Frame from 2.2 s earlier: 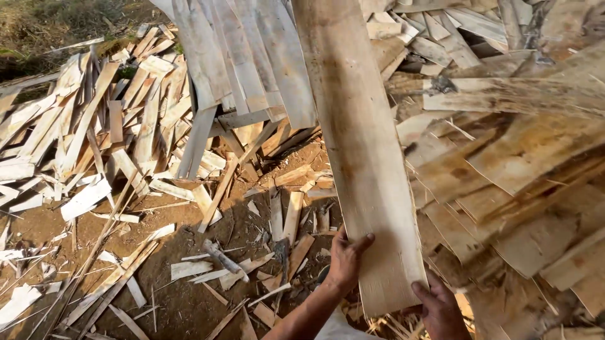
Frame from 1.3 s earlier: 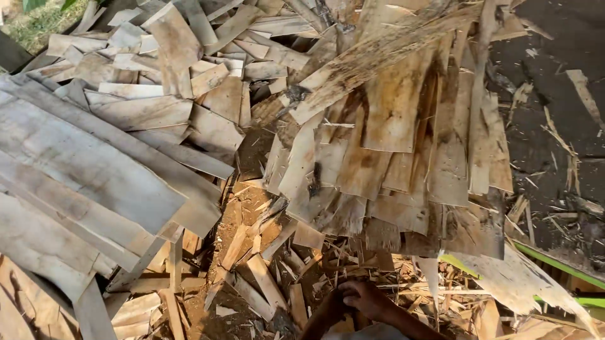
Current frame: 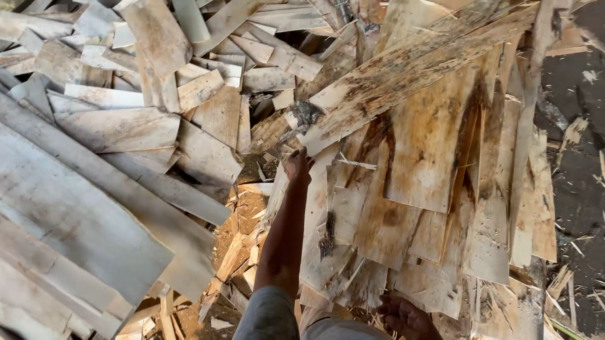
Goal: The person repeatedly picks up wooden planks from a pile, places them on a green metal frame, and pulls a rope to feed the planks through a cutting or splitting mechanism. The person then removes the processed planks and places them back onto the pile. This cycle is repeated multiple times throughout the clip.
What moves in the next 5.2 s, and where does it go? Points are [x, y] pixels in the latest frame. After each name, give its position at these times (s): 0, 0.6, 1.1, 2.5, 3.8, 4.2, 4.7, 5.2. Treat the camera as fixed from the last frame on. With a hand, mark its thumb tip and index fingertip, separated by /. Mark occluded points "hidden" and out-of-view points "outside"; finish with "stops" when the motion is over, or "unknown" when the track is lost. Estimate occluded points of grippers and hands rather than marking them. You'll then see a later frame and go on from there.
dark-stained split veneer sheet: [416, 71] [424, 116] [450, 164] [575, 305] outside outside outside outside
left hand: [304, 146]/[301, 147] [372, 211]/[370, 203] unknown
right hand: [388, 315]/[383, 297] [413, 257]/[397, 243] [422, 257]/[432, 255] outside outside outside outside outside

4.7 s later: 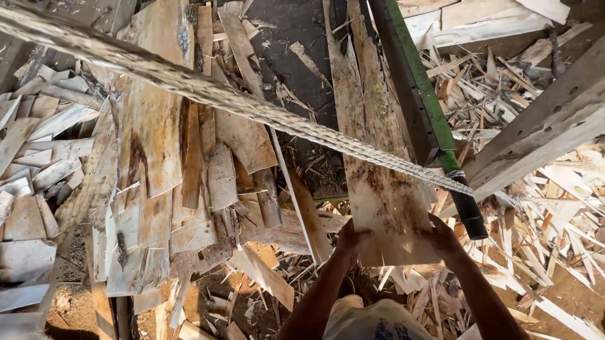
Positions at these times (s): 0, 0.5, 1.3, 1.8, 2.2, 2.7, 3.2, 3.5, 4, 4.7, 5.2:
dark-stained split veneer sheet: [376, 142] [375, 106] [370, 97] [363, 93] [335, 122] [292, 158] [298, 169] [283, 170] [252, 194] [224, 204] [272, 161]
green cutter blade lever with black handle: [421, 94] [415, 76] [422, 85] [410, 86] [410, 77] [411, 83] [409, 89] [411, 87] [414, 92] [409, 93] [410, 99]
left hand: [371, 235]/[365, 221] [373, 189]/[360, 179] [370, 170]/[364, 165] [365, 173]/[357, 167] [333, 192]/[325, 178] [308, 206]/[306, 202] [289, 226]/[299, 223] [271, 251]/[280, 248] [212, 265]/[213, 253] [175, 249]/[183, 235] [230, 179]/[234, 176]
right hand: [424, 233]/[425, 215] [455, 208]/[457, 199] [460, 211]/[469, 195] [437, 215]/[447, 209] [438, 207]/[447, 203] [440, 201]/[448, 199] [440, 203]/[447, 194] [438, 199]/[449, 195] [440, 207]/[450, 205] [434, 208]/[440, 196] [433, 206]/[443, 195]

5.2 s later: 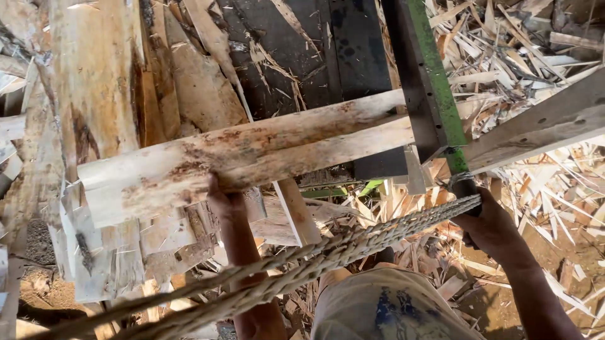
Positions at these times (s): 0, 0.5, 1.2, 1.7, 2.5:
dark-stained split veneer sheet: [260, 151] [272, 129] [253, 127] [254, 123] [338, 139]
green cutter blade lever with black handle: [430, 80] [428, 76] [413, 78] [423, 53] [437, 65]
left hand: [212, 175]/[216, 172] [233, 142]/[232, 139] [227, 139]/[226, 136] [261, 144]/[266, 143] [302, 228]/[305, 221]
right hand: [451, 214]/[460, 198] [452, 209]/[463, 184] [435, 217]/[444, 209] [449, 204]/[455, 199] [459, 201]/[465, 192]

